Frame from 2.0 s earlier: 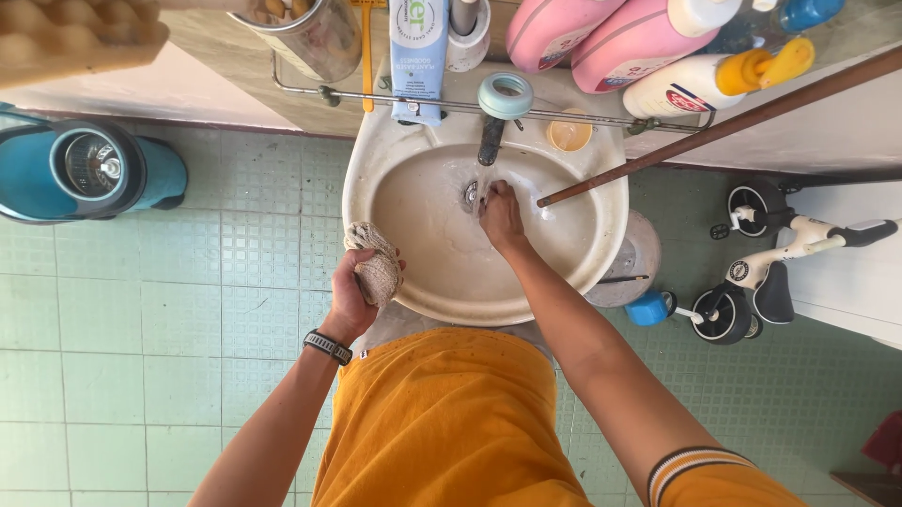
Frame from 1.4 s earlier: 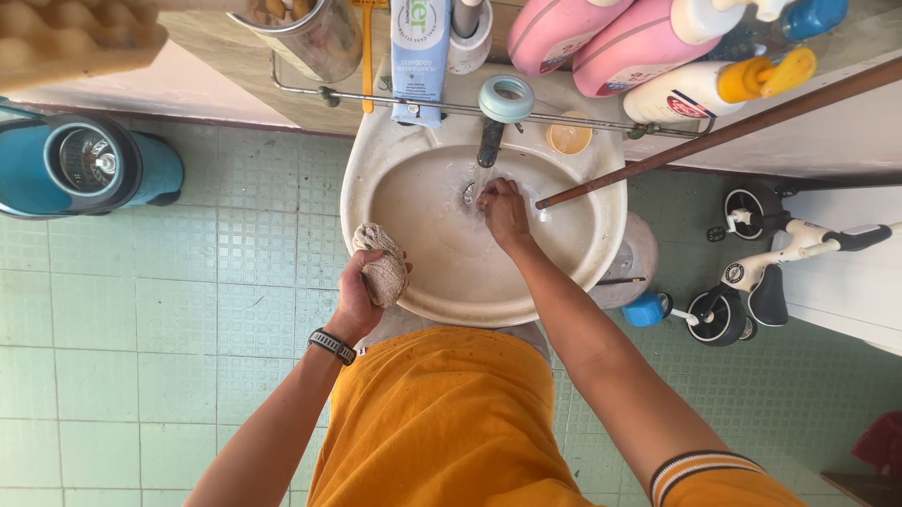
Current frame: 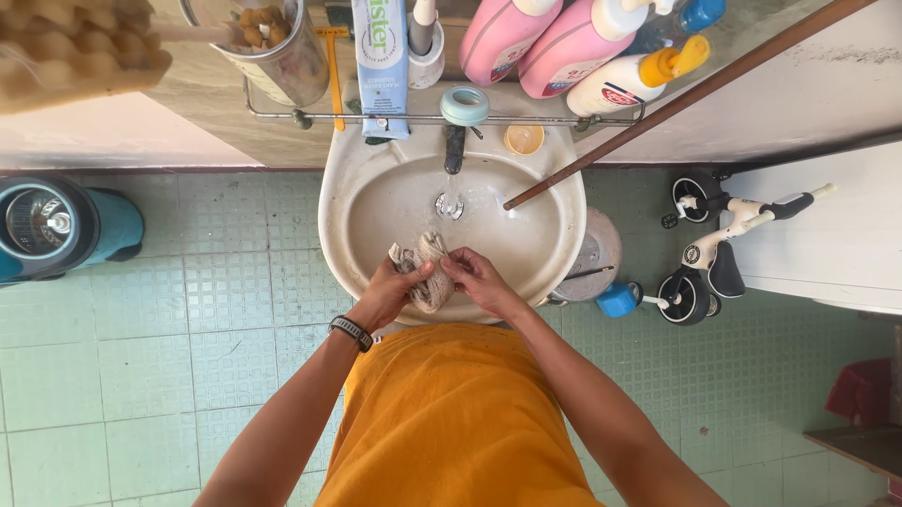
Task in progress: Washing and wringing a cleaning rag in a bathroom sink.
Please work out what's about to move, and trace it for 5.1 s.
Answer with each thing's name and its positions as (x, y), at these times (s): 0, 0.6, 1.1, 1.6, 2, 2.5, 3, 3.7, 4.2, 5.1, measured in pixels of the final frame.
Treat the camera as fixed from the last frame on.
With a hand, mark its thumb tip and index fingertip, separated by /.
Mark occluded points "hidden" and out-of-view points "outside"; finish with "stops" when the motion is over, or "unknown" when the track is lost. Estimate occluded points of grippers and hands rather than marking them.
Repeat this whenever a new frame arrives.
beige striped cleaning rag: (427, 272) (482, 271) (477, 266) (450, 245) (436, 266) (420, 276) (501, 216) (452, 263) (449, 238) (455, 245)
left hand: (428, 263)/(422, 246) (473, 269)/(464, 253) (454, 263)/(444, 252) (438, 252)/(429, 268) (406, 239)/(408, 223) (325, 253)/(299, 164) (325, 216)/(280, 151) (438, 288)/(432, 271) (370, 231)/(359, 224) (448, 252)/(447, 221)
right hand: (447, 261)/(441, 263) (505, 247)/(504, 247) (504, 239)/(502, 246) (456, 276)/(461, 258) (478, 279)/(499, 284) (507, 315)/(518, 290) (716, 246)/(735, 232) (447, 309)/(462, 279) (541, 247)/(545, 232) (466, 251)/(467, 222)

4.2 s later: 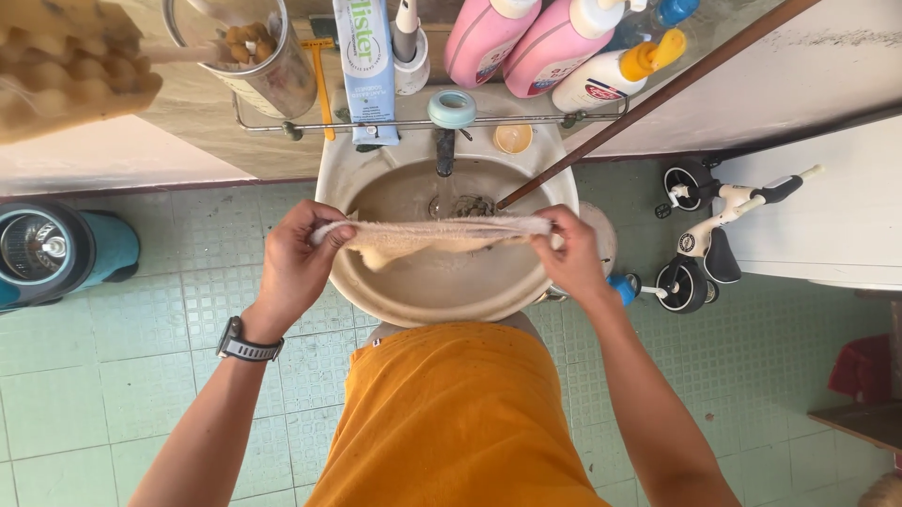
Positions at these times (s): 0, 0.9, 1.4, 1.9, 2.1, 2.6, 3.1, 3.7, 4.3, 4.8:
beige striped cleaning rag: (437, 235) (446, 243) (435, 234) (449, 228) (441, 224) (462, 222) (438, 237) (434, 232) (452, 214) (483, 232)
left hand: (357, 232)/(346, 226) (440, 251)/(437, 220) (436, 247)/(424, 214) (423, 218)/(425, 215) (407, 217)/(410, 212) (417, 250)/(421, 236) (398, 227)/(401, 214) (434, 231)/(430, 207) (405, 224)/(413, 208) (404, 242)/(416, 219)
right hand: (529, 239)/(531, 224) (457, 249)/(457, 220) (444, 236)/(456, 200) (479, 220)/(487, 189) (465, 222)/(471, 212) (531, 245)/(552, 262) (469, 235)/(473, 225) (438, 241)/(450, 213) (503, 217)/(506, 202) (560, 233)/(574, 218)

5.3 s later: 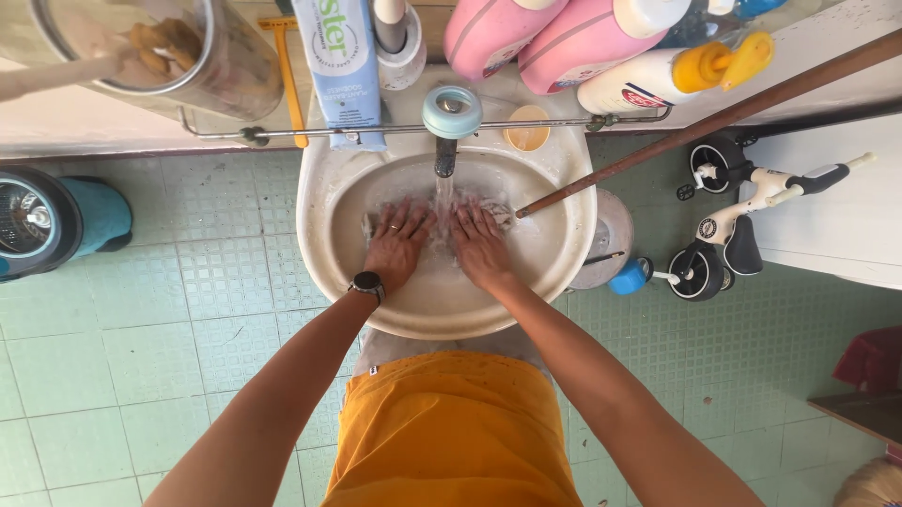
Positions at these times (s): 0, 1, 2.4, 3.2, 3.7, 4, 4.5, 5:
beige striped cleaning rag: (440, 225) (517, 232) (450, 217) (509, 243) (443, 214) (446, 212) (478, 220) (449, 221)
left hand: (417, 240)/(432, 212) (386, 240)/(391, 230) (420, 214)/(421, 199) (354, 240)/(356, 233) (429, 233)/(432, 201) (426, 238)/(430, 212) (384, 225)/(381, 207) (384, 221)/(394, 197)
right hand: (459, 241)/(453, 210) (663, 220)/(661, 231) (477, 201)/(473, 189) (663, 227)/(689, 195) (449, 257)/(449, 213) (456, 241)/(444, 235) (586, 214)/(574, 206) (510, 217)/(504, 200)

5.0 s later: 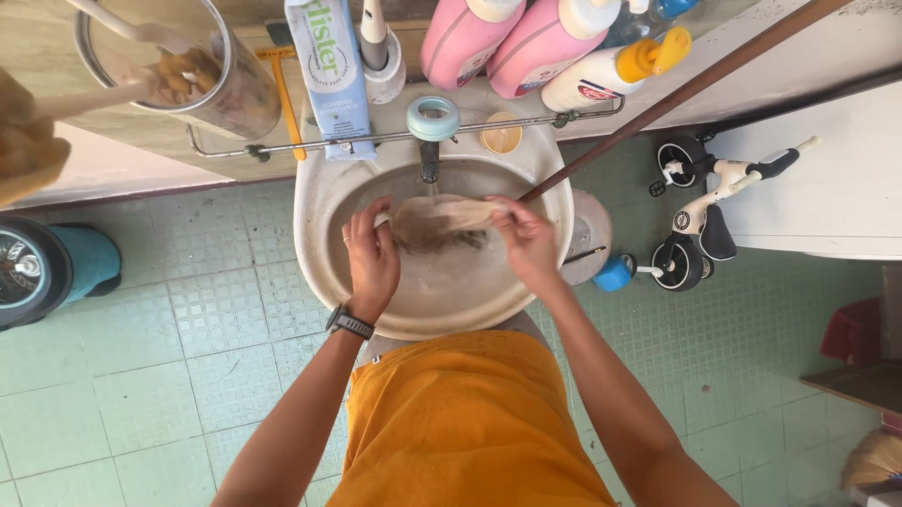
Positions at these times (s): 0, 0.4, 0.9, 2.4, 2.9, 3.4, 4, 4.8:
beige striped cleaning rag: (441, 223) (430, 230) (423, 229) (433, 246) (416, 239) (398, 249) (442, 273) (457, 252)
left hand: (381, 227)/(389, 204) (425, 247)/(422, 213) (385, 220)/(393, 213) (422, 255)/(433, 226) (397, 241)/(392, 226) (351, 252)/(342, 232) (429, 212)/(466, 232) (438, 237)/(473, 243)
right hand: (496, 214)/(490, 200) (433, 254)/(432, 222) (462, 233)/(453, 215) (444, 190)/(464, 154) (430, 230)/(432, 209) (423, 269)/(423, 244) (432, 319)/(433, 280) (477, 190)/(435, 195)

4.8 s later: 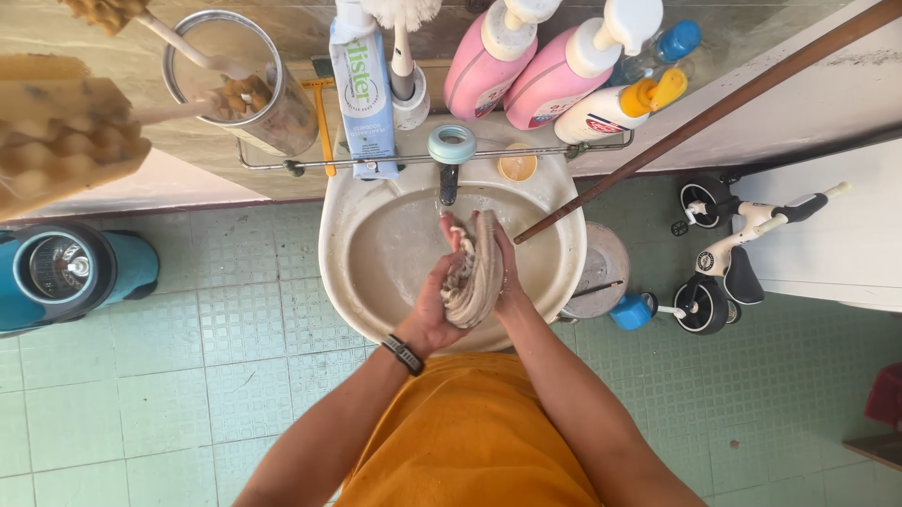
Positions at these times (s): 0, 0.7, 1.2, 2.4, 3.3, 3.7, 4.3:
beige striped cleaning rag: (472, 270) (468, 280) (480, 280) (478, 297) (439, 277) (483, 287) (472, 298)
left hand: (456, 254)/(488, 262) (463, 240)/(481, 260) (484, 268)/(497, 279) (495, 285)/(506, 293) (463, 294)/(463, 290) (486, 290)/(509, 285) (497, 311)/(495, 302)
right hand: (493, 213)/(454, 216) (481, 265)/(466, 268) (500, 226)/(483, 220) (477, 199)/(495, 245) (414, 229)/(431, 223) (514, 219)/(462, 217) (436, 238)/(461, 261)

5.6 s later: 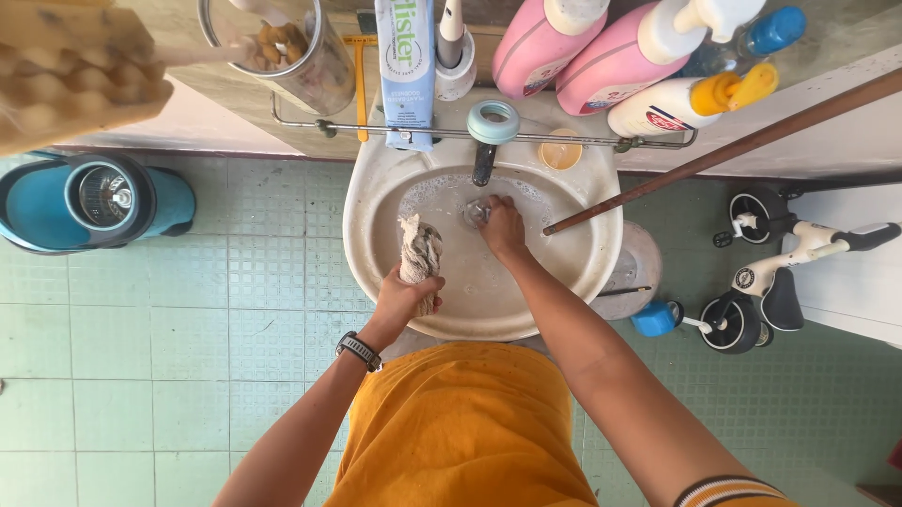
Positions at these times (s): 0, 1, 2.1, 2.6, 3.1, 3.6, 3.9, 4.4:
beige striped cleaning rag: (420, 262) (409, 276) (411, 274) (411, 273) (404, 269) (393, 287) (395, 270) (415, 271)
round metal sink stopper: (478, 213) (476, 214) (475, 212) (471, 220) (494, 202) (511, 154) stops
left hand: (440, 282)/(428, 270) (428, 299)/(417, 286) (432, 295)/(418, 282) (433, 294)/(423, 282) (424, 288)/(418, 281) (413, 306)/(412, 299) (415, 289)/(413, 283) (428, 289)/(435, 286)
right hand: (476, 219)/(487, 202) (482, 216)/(484, 208) (481, 214)/(478, 208) (478, 228)/(481, 222) (500, 210)/(504, 206) (511, 166)/(506, 175) (487, 238)/(485, 234) (482, 270)/(483, 260)

